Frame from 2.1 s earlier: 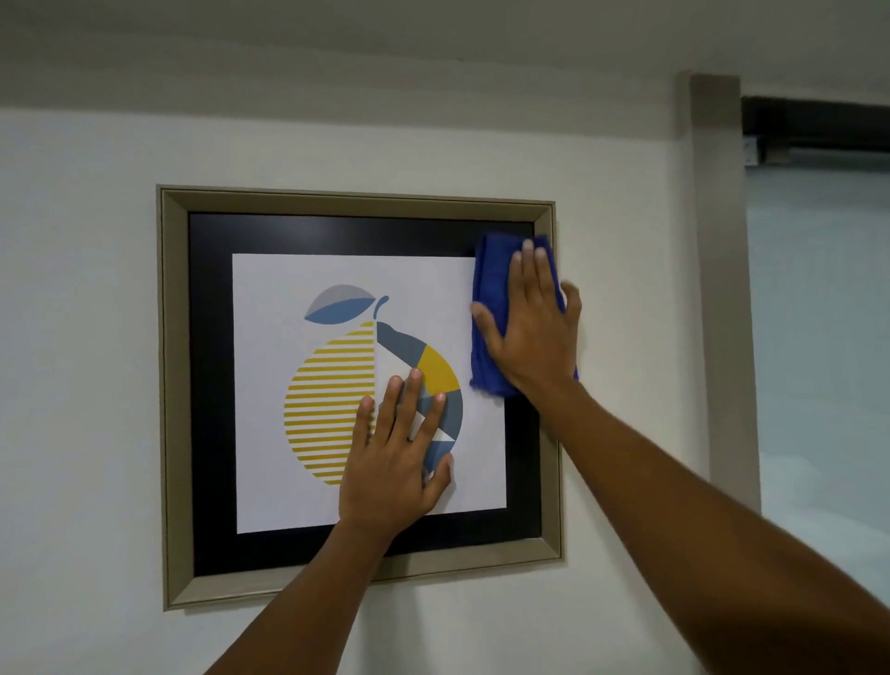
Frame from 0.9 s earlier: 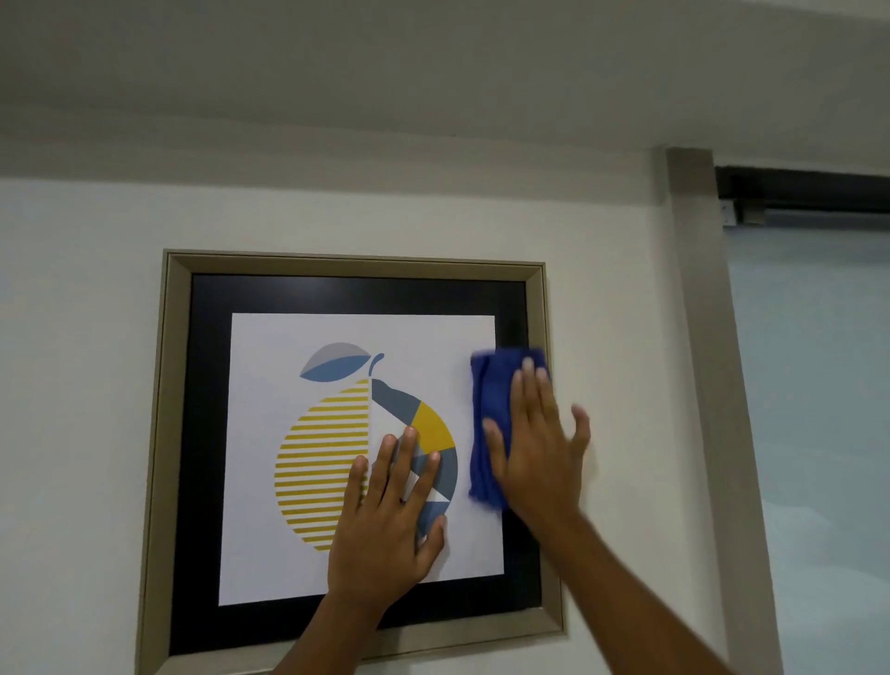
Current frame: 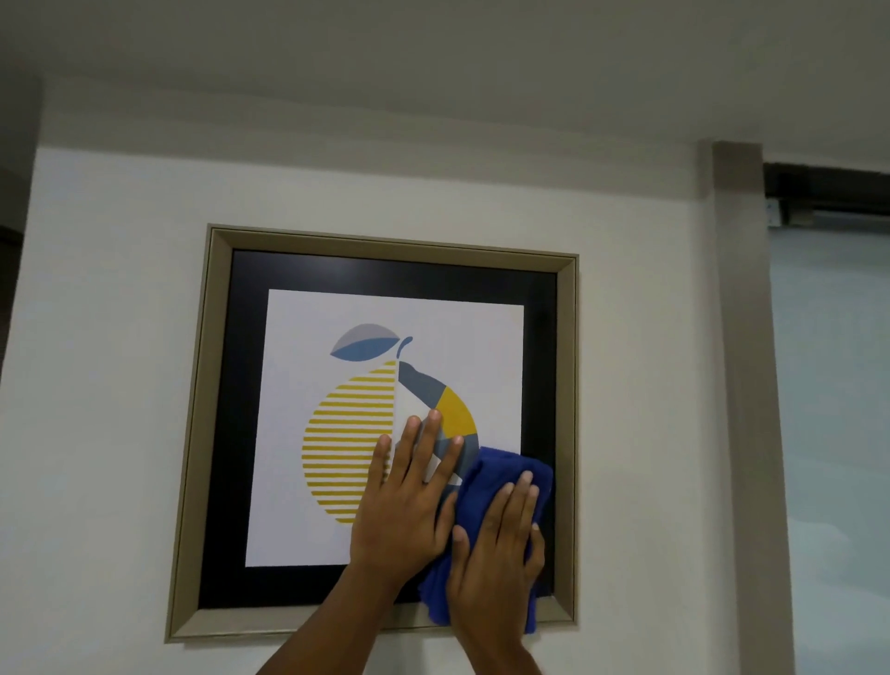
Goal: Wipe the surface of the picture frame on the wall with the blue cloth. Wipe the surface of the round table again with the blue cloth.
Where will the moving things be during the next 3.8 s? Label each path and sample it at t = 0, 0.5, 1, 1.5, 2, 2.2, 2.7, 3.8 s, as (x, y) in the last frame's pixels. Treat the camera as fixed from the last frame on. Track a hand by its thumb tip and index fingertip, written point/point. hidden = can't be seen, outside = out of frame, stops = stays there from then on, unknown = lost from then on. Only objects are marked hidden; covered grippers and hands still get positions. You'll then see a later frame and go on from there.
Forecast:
blue cloth: (491, 537) (526, 427) (521, 494) (527, 533) (530, 345) (527, 477) (623, 652) hidden
left hand: (454, 489)/(448, 431) (460, 494)/(449, 432) (461, 492)/(450, 430) (459, 495)/(449, 431) (459, 494)/(450, 432) (463, 495)/(450, 432) (610, 668)/(586, 582) unknown
right hand: (465, 517)/(507, 484) (517, 416)/(539, 376) (507, 488)/(542, 441) (523, 529)/(541, 494) (525, 353)/(544, 315) (526, 482)/(540, 439) (629, 642)/(631, 589) unknown

